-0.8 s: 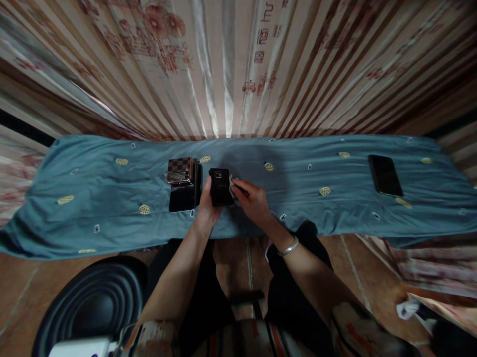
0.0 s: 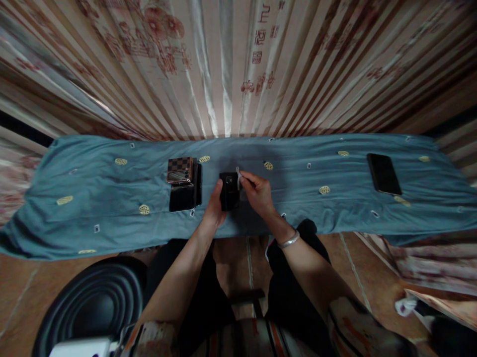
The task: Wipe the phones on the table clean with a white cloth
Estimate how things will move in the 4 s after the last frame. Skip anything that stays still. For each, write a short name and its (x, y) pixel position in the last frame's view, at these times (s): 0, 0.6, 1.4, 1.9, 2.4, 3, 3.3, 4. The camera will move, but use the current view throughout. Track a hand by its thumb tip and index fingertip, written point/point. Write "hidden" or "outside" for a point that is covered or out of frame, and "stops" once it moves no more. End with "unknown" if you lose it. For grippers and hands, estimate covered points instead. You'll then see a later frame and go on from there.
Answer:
small black phone: (230, 190) (232, 196) (221, 188) (214, 184) (222, 186) (226, 184) (225, 179) (236, 174)
white cloth: (238, 178) (233, 180) (219, 190) (219, 192) (231, 182) hidden hidden hidden
left hand: (221, 177)/(232, 180) (232, 182)/(235, 188) unknown
right hand: (241, 179)/(234, 174) (239, 181)/(229, 177) (224, 201)/(212, 196) (223, 202)/(211, 196) (235, 186)/(226, 182) (224, 195)/(224, 181) (224, 190)/(222, 182) (241, 174)/(239, 172)

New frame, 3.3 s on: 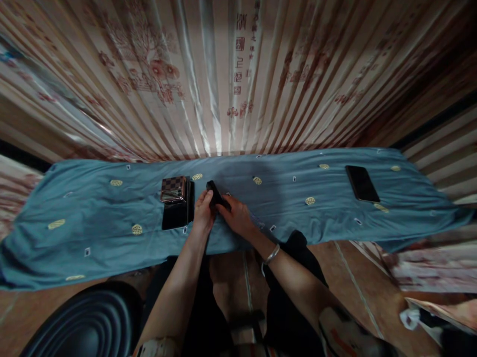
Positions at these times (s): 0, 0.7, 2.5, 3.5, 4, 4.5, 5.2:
small black phone: (217, 196) (228, 190) (236, 184) stops
white cloth: hidden hidden (239, 191) (223, 211) (222, 215) (214, 211) (212, 211)
spray bottle with blue cap: (245, 213) (245, 213) (245, 213) (245, 213) (271, 208) (258, 211) (227, 220)
left hand: (214, 189)/(212, 191) (227, 193)/(221, 184) (232, 196)/(231, 185) (221, 209)/(223, 207) (221, 212)/(222, 207) (213, 214)/(213, 207) (211, 206)/(214, 206)
right hand: (216, 206)/(215, 199) (233, 190)/(231, 188) (242, 183)/(236, 182) (226, 201)/(224, 196) (260, 197)/(267, 193) (253, 197)/(242, 197) (222, 223)/(218, 202)

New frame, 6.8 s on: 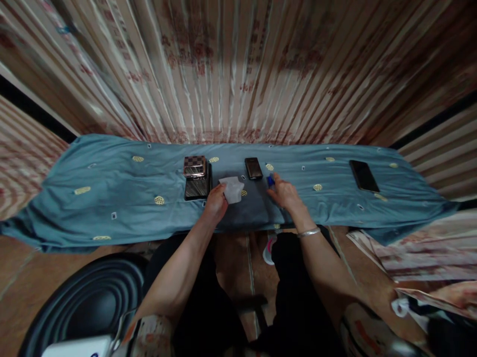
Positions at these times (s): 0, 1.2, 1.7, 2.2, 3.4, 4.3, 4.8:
white cloth: (233, 188) (234, 187) (231, 188) (229, 187) (242, 184) (246, 187) (248, 197)
phone with brown checkered case: (195, 167) (195, 167) (193, 167) (193, 167) (227, 172) (231, 175) (229, 192)
left hand: (229, 181)/(232, 182) (211, 182)/(206, 172) (206, 175)/(178, 158) (203, 173)/(175, 157) (232, 185)/(212, 158) (239, 190)/(218, 159) (217, 187)/(224, 185)
right hand: (269, 189)/(272, 174) (235, 178)/(236, 180) (234, 179)/(232, 182) (233, 179)/(231, 182) (240, 173)/(239, 178) (238, 173)/(239, 178) (238, 185)/(238, 189)

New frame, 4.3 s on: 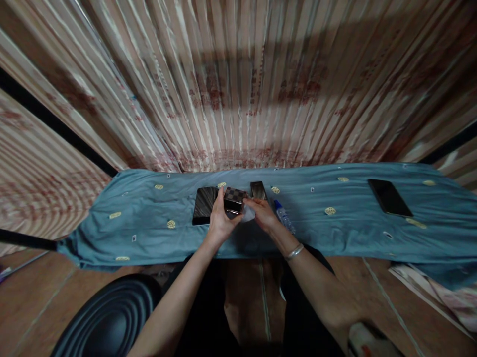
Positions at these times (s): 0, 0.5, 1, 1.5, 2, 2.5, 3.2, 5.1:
white cloth: (249, 212) (252, 222) (243, 216) (236, 211) (235, 210) (236, 210) (236, 209) (241, 208)
phone with brown checkered case: (234, 201) (233, 217) (233, 218) (231, 217) (234, 218) (234, 218) (234, 217) (238, 214)
left hand: (243, 215)/(223, 186) (223, 212)/(229, 210) (223, 214)/(231, 211) (224, 213)/(230, 207) (230, 210)/(237, 207) (230, 211)/(236, 204) (228, 211)/(235, 203) (235, 211)/(239, 203)
right hand: (241, 199)/(243, 203) (241, 211)/(242, 214) unknown

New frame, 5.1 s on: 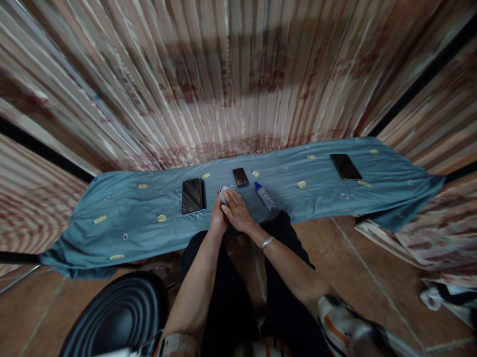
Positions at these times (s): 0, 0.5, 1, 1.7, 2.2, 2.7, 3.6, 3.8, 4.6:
white cloth: (225, 193) (226, 194) (222, 193) (222, 195) (228, 194) (222, 193) (225, 202) (227, 205) (226, 206)
right hand: (221, 206)/(222, 192) (221, 206)/(225, 191) (220, 207)/(220, 191) (220, 209)/(220, 193) (224, 208)/(227, 193) (221, 206)/(221, 190) (221, 219)/(220, 200) (224, 220)/(222, 203) (224, 222)/(220, 206)

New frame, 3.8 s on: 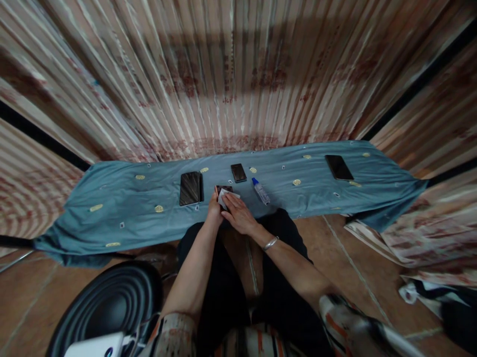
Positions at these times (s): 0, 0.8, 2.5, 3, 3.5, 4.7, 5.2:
white cloth: (224, 198) (223, 200) (223, 187) (224, 187) (222, 191) (224, 191) (231, 190)
right hand: (221, 213)/(220, 196) (220, 215)/(217, 200) (224, 201)/(219, 190) (226, 200)/(220, 189) (226, 205)/(219, 194) (226, 198)/(221, 188) (233, 195)/(229, 187)

